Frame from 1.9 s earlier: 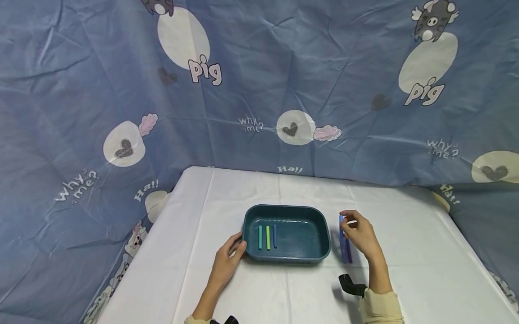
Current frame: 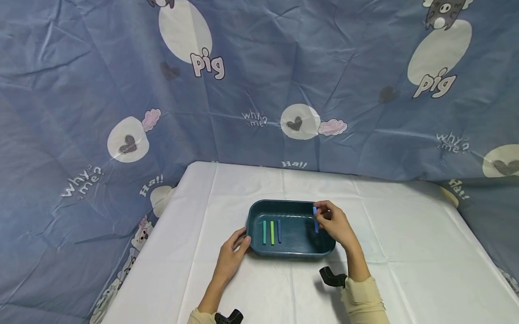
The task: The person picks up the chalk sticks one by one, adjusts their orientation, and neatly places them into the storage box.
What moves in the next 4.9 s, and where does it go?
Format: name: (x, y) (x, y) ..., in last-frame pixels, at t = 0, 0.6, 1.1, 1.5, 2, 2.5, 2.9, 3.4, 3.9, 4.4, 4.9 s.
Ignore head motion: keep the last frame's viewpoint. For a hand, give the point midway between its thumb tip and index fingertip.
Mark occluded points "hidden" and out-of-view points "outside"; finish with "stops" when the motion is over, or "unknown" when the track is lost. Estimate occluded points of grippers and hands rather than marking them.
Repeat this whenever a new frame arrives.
blue chalk stick: (315, 220) (309, 220) (303, 221) (300, 223) (295, 222) (289, 227) stops
right hand: (309, 210) (303, 211) (297, 212) (294, 213) (288, 214) (281, 219) (280, 221) (280, 222) (280, 222) (280, 215) (280, 217)

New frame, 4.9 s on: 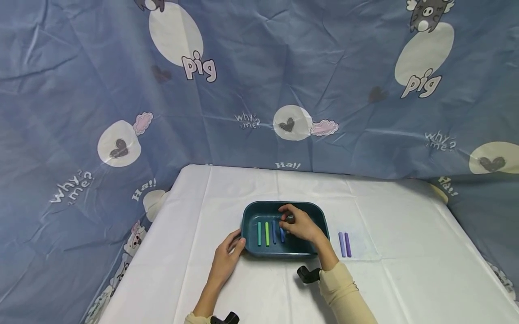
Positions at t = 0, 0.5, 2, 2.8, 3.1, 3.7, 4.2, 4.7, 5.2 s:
light purple chalk stick: (342, 245) (342, 245) (342, 245) (342, 245) (342, 245) (343, 242) (341, 241) (338, 238) (340, 230)
right hand: (274, 217) (280, 214) (328, 209) (331, 228) (329, 231) (332, 235) (333, 238) (331, 232) (334, 221)

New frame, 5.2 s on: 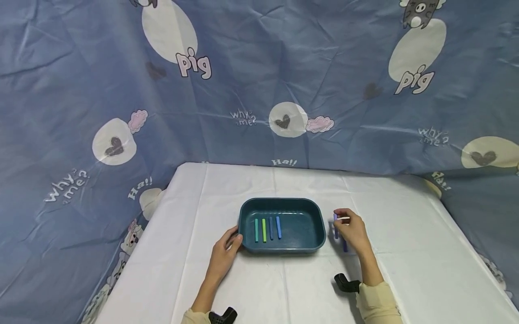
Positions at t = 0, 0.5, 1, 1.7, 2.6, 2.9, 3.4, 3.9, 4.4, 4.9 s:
light purple chalk stick: (336, 226) (333, 217) (321, 213) (301, 217) (289, 224) stops
right hand: (330, 217) (327, 209) (315, 203) (295, 209) (282, 216) (282, 219) (282, 219) (282, 219) (281, 219) (285, 210)

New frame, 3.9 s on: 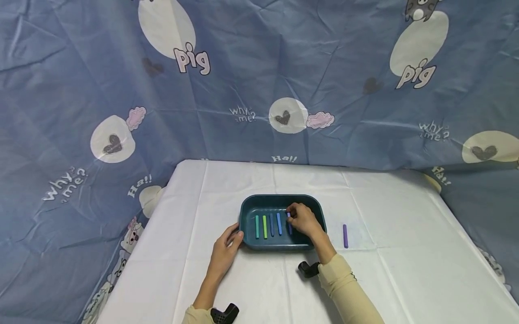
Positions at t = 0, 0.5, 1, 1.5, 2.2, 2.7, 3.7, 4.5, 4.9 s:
right hand: (282, 215) (282, 215) (286, 207) (296, 203) (309, 201) (314, 202) (333, 211) (335, 227) (338, 230)

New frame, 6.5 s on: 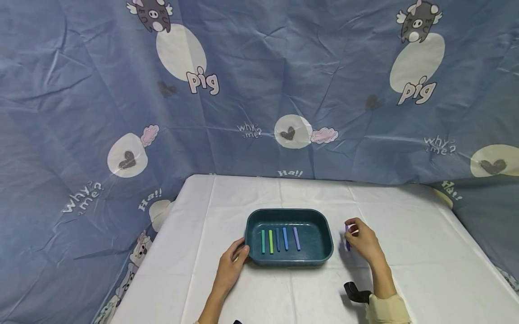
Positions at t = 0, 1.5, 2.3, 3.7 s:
dark purple chalk stick: (348, 238) (329, 226) (312, 230) (305, 236)
right hand: (341, 228) (321, 216) (303, 222) (295, 230)

